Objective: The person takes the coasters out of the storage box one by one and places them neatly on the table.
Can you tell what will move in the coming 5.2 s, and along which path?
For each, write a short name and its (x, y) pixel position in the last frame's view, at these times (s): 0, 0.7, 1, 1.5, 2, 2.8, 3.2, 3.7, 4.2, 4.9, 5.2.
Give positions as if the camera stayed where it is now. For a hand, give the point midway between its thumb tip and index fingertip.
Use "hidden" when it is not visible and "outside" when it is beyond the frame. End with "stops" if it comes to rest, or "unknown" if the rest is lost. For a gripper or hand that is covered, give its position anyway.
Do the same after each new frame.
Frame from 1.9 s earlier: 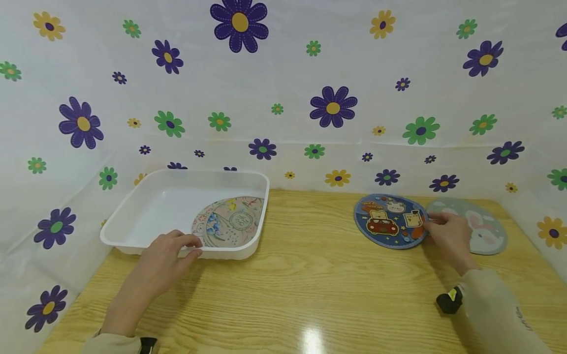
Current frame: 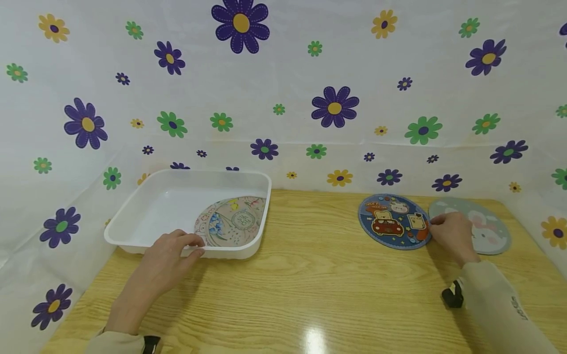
white plastic storage box: (190, 212) (190, 213) (190, 212) (190, 213) (190, 213) (191, 212) (191, 213) (191, 213) (198, 215) (210, 216) (216, 217)
left hand: (201, 246) (200, 246) (200, 246) (200, 247) (201, 246) (201, 245) (201, 245) (202, 245) (210, 249) (222, 251) (227, 252)
right hand: (412, 222) (410, 224) (400, 221) (381, 228) (373, 231) (354, 231) (331, 230) (313, 233) (306, 230) (294, 221) (285, 220)

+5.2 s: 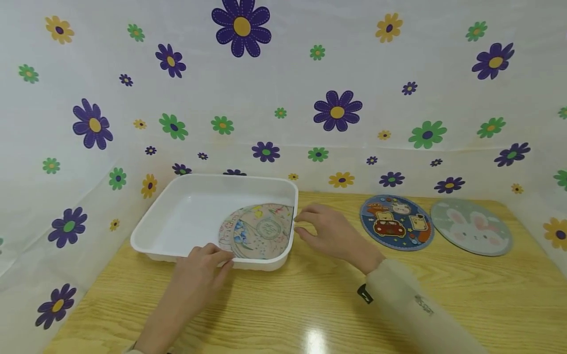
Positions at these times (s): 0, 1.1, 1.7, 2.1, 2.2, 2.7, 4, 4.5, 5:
white plastic storage box: (217, 220) (216, 227) (216, 217) (217, 217) (217, 217) (217, 219) (202, 211) stops
floral coaster with green center: (255, 231) (255, 231) (254, 230) (256, 230) (256, 230) (258, 227) (232, 219) (227, 222) (230, 197)
left hand: (229, 256) (228, 262) (227, 253) (227, 251) (226, 251) (226, 252) (211, 242) (206, 242) (206, 242)
right hand: (286, 223) (259, 220) (260, 212) (261, 210) (263, 206) (264, 203) (237, 191) (236, 197) (238, 184)

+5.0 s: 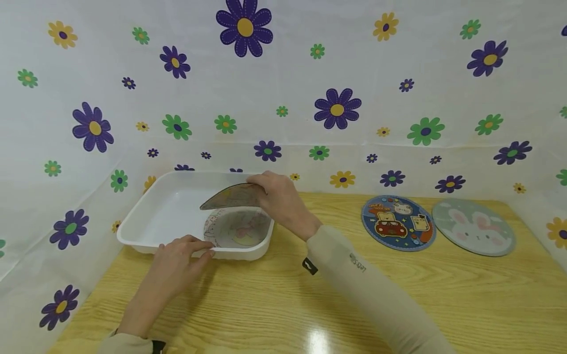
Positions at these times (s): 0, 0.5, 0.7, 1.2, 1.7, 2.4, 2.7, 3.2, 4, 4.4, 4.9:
floral coaster with green center: (235, 197) (238, 192) (244, 190) (262, 188) (282, 190) (307, 191) (313, 194) (320, 199) (324, 206) (325, 209) (325, 213)
right hand: (242, 184) (248, 175) (252, 171) (273, 169) (297, 172) (323, 174) (328, 178) (333, 184) (338, 190) (339, 195) (339, 197)

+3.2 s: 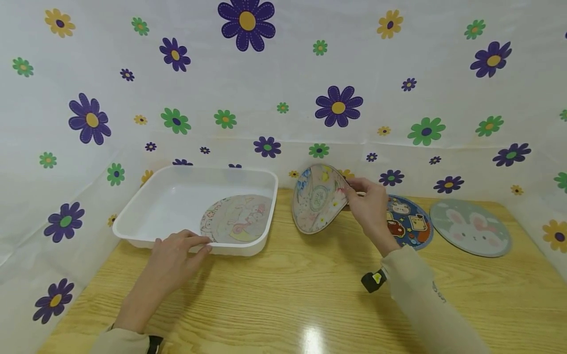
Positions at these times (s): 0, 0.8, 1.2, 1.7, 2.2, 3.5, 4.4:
floral coaster with green center: (319, 198) (323, 204) (324, 208) (324, 211) (324, 212) stops
right hand: (333, 183) (337, 189) (338, 193) (338, 196) (339, 198) (343, 207) (346, 211)

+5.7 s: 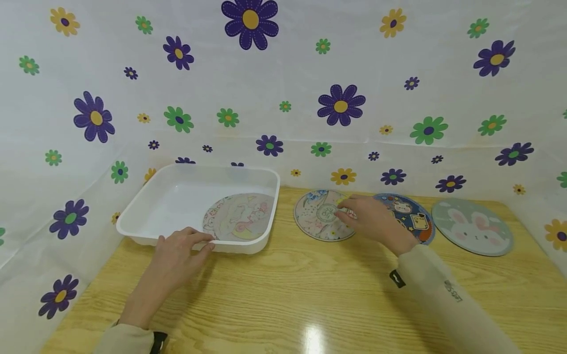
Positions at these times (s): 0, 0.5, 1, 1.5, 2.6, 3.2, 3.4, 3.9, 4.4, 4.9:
white plastic storage box: (200, 207) (200, 206) (202, 209) (206, 215) (211, 220) stops
pale coaster with pink bunny drawing: (243, 217) (243, 217) (243, 217) (243, 217) (243, 217) (256, 232) stops
left hand: (210, 239) (210, 239) (211, 241) (216, 251) (221, 259) stops
right hand: (325, 210) (304, 212) (294, 214) (282, 213) (255, 214) (256, 214) (257, 211) (259, 207) (255, 208) (252, 207)

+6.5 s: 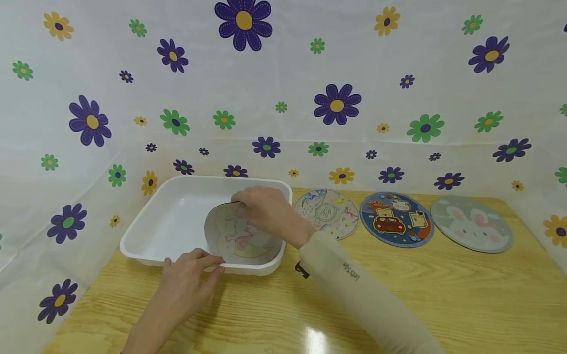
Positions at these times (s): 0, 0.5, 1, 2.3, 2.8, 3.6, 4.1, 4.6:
pale coaster with pink bunny drawing: (242, 232) (239, 232) (247, 217) (267, 214) (284, 210) (339, 223) (371, 236) (408, 249)
right hand: (231, 201) (234, 200) (240, 190) (270, 187) (296, 182) (352, 196) (382, 211) (418, 226)

